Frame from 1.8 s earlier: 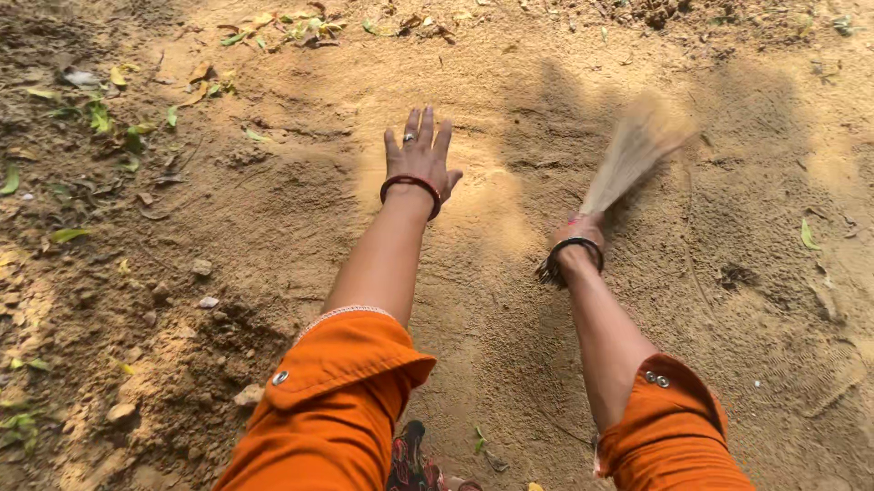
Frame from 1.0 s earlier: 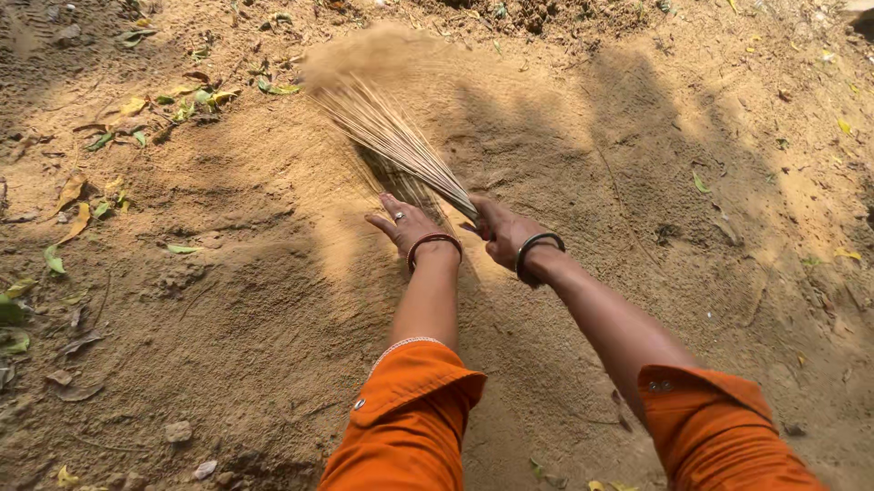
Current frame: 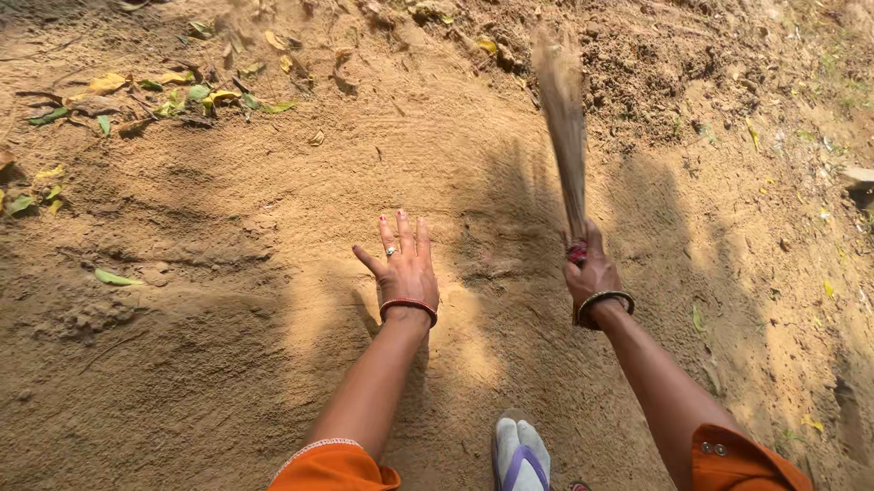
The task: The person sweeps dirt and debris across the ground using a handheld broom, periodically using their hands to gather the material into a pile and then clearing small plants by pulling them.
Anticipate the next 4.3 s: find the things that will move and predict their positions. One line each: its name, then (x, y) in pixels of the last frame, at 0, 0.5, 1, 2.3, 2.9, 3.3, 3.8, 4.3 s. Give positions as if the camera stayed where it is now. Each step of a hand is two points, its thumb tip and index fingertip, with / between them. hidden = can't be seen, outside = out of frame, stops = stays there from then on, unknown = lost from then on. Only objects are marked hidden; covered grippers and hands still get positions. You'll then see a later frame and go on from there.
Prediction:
straw hand broom: (568, 157) (487, 144) (517, 133) (503, 47) (534, 32) outside outside outside
left hand: (413, 262)/(414, 217) (398, 193)/(415, 155) (456, 195)/(473, 161) (443, 146)/(420, 110) (415, 112)/(402, 80) (396, 110)/(378, 73) (397, 112)/(381, 85) (401, 116)/(379, 87)
right hand: (573, 268)/(587, 223) (542, 244)/(533, 200) (529, 199)/(530, 180) (542, 151)/(541, 112) (507, 108)/(518, 84) (471, 92)/(473, 42) (438, 59)/(428, 4) (386, 33)/outside

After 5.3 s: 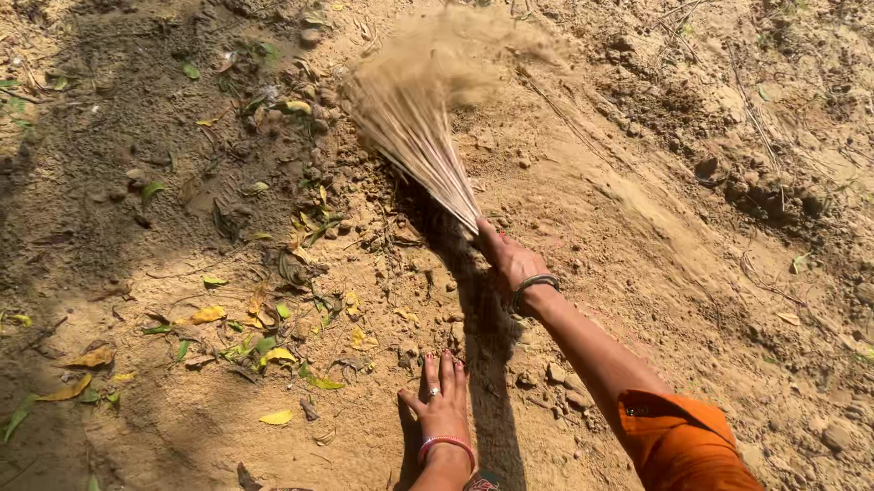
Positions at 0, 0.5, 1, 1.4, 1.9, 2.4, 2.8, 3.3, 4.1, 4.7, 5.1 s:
straw hand broom: (437, 164) (467, 144) (499, 268) (408, 331) (258, 405) (264, 358) (316, 251) (160, 278) outside outside outside
left hand: (429, 419)/(453, 370) (377, 248)/(373, 204) (328, 241)/(337, 199) (239, 292)/(226, 243) (158, 360)/(112, 318) (163, 415)/(79, 397) (96, 439)/(24, 438) (258, 335)/(260, 349) outside outside outside
right hand: (509, 245)/(486, 224) (495, 217)/(488, 208) (503, 378)/(503, 337) (483, 459)/(467, 413) (377, 480)/(332, 441) (362, 434)/(324, 402) (345, 358)/(326, 310) (261, 403)/(249, 362) outside/(290, 479) outside outside

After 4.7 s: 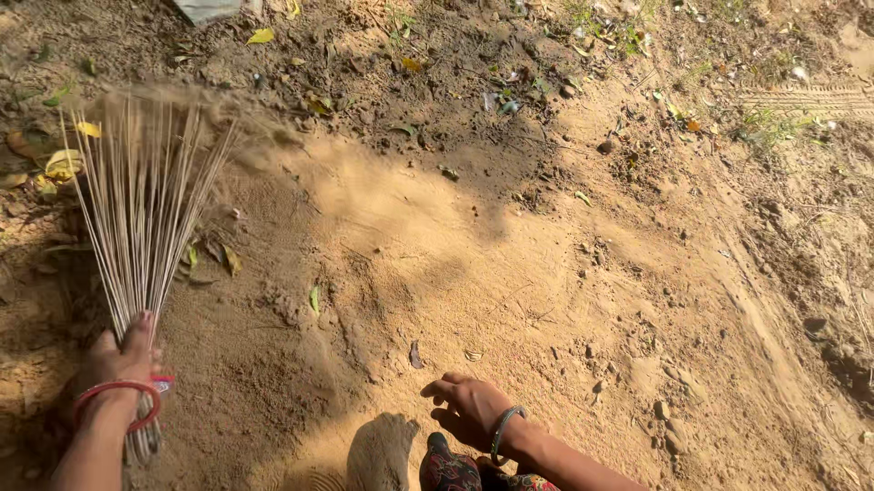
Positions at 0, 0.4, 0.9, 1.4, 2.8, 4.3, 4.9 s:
straw hand broom: (137, 266) (218, 231) (423, 149) (555, 179) (682, 147) (529, 77) (447, 71)
left hand: (156, 317)/(151, 341) (224, 276)/(221, 295) (403, 183)/(423, 201) (450, 198)/(448, 156) (480, 118)/(493, 101) (453, 157)/(453, 121) (429, 145)/(420, 119)
right hand: (436, 411)/(428, 393) (422, 400)/(415, 385) (418, 217)/(412, 225) (548, 215)/(532, 240) (666, 202)/(655, 188) (550, 142)/(541, 109) (503, 144)/(486, 108)

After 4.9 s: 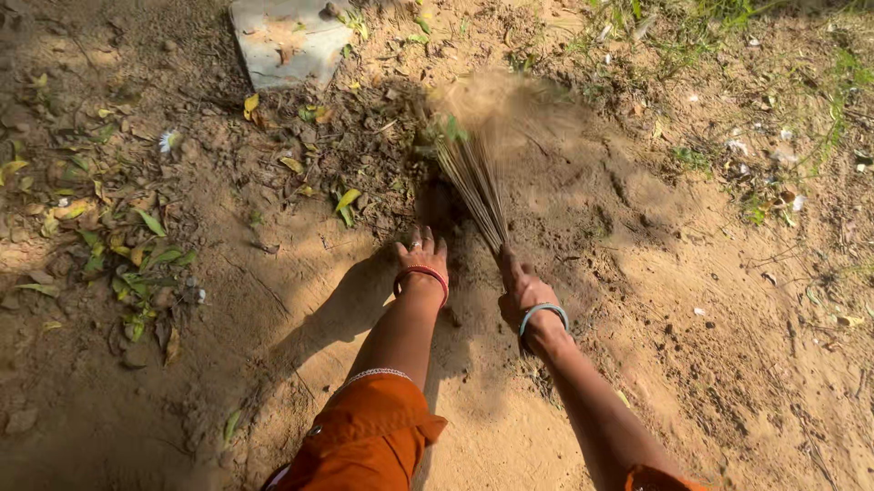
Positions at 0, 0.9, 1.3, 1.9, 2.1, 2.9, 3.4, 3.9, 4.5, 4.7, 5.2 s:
straw hand broom: (481, 198) (533, 244) (238, 250) (255, 193) (306, 203) (549, 154) (404, 58) (559, 130) (610, 112) (623, 73) (691, 80)
bunch of leafy green weeds: hidden (356, 98) (356, 98) (356, 98) (356, 98) (356, 98) (356, 98) (455, 90) outside (604, 18) (621, 45)
left hand: (440, 269)/(441, 236) (385, 182)/(386, 144) (399, 185)/(398, 149) (334, 157)/(326, 120) (292, 139)/(280, 103) (246, 145)/(238, 112) (317, 148)/(316, 116) (446, 162)/(434, 154) (527, 79)/(521, 78) (541, 114)/(540, 115) (556, 106)/(548, 108)
right hand: (523, 300)/(516, 250) (501, 346)/(511, 301) (371, 380)/(360, 331) (328, 322)/(322, 269) (341, 307)/(339, 248) (506, 221)/(537, 191) (435, 158)/(427, 104) (514, 203)/(548, 173) (582, 183)/(596, 159) (604, 176)/(625, 139) (637, 166)/(675, 133)

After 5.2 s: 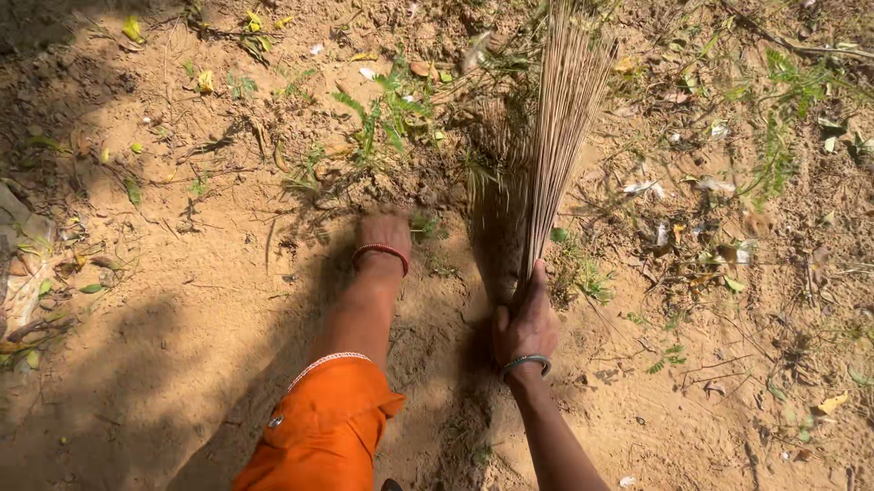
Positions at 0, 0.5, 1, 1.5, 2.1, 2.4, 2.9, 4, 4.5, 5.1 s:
straw hand broom: (553, 164) (554, 156) (553, 162) (561, 161) (543, 167) (553, 165) (580, 166) (734, 352) (583, 200) (586, 166)
bunch of leafy green weeds: (403, 211) (351, 125) (464, 142) (471, 103) (442, 115) (484, 161) (486, 214) (568, 285) (415, 145) (299, 115)
left hand: (394, 222)/(387, 221) (376, 167)/(375, 150) (477, 186)/(480, 179) (458, 103)/(456, 114) (434, 113)/(426, 113) (471, 151)/(469, 143) (475, 193)/(464, 206) (566, 273)/(546, 272) (422, 107)/(403, 97) (457, 203)/(466, 189)
right hand: (509, 309)/(545, 260) (512, 308)/(549, 260) (513, 311)/(549, 262) (519, 311)/(551, 263) (512, 311)/(546, 264) (513, 309)/(550, 263) (527, 312)/(566, 266) (622, 440)/(687, 427) (549, 366)/(585, 318) (539, 296)/(572, 248)

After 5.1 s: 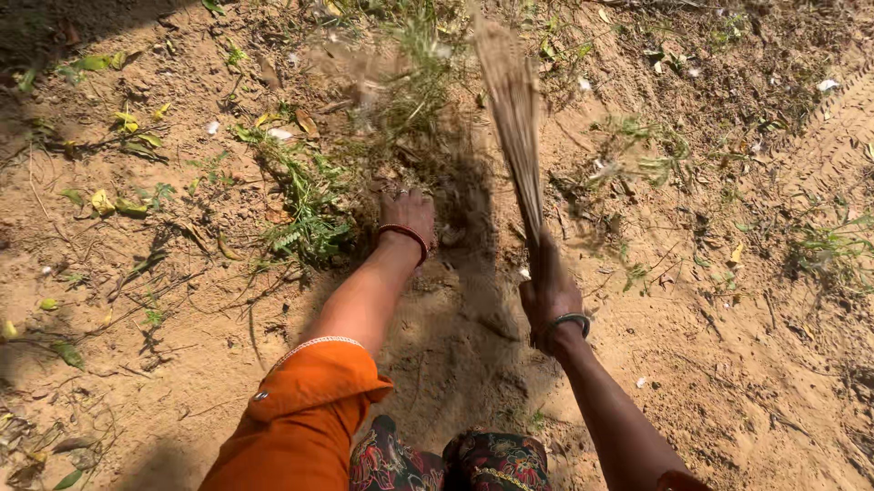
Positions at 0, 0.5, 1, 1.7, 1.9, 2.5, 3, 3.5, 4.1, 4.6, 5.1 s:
straw hand broom: (520, 157) (438, 126) (415, 84) (565, 107) (425, 76) (495, 34) (519, 32) (611, 23) (629, 23) (624, 45) (680, 62)
tuft of green grass: hidden hidden hidden hidden hidden (455, 74) (494, 95) (513, 111) (539, 45) (522, 83) (599, 113)
left hand: (415, 227)/(416, 211) (298, 221)/(294, 198) (289, 124)/(303, 73) (385, 190)/(385, 170) (413, 194)/(413, 170) (449, 112)/(458, 89) (516, 125)/(503, 132) (523, 137)/(503, 143) (528, 77)/(540, 61) (532, 117)/(530, 120) (594, 159)/(589, 150)
right hand: (526, 276)/(538, 227) (468, 257)/(462, 205) (467, 217)/(457, 158) (519, 184)/(544, 152) (464, 174)/(452, 122) (506, 158)/(522, 101) (524, 138)/(541, 82) (579, 111)/(611, 58) (584, 113)/(626, 70) (587, 111)/(627, 70) (659, 113)/(694, 66)

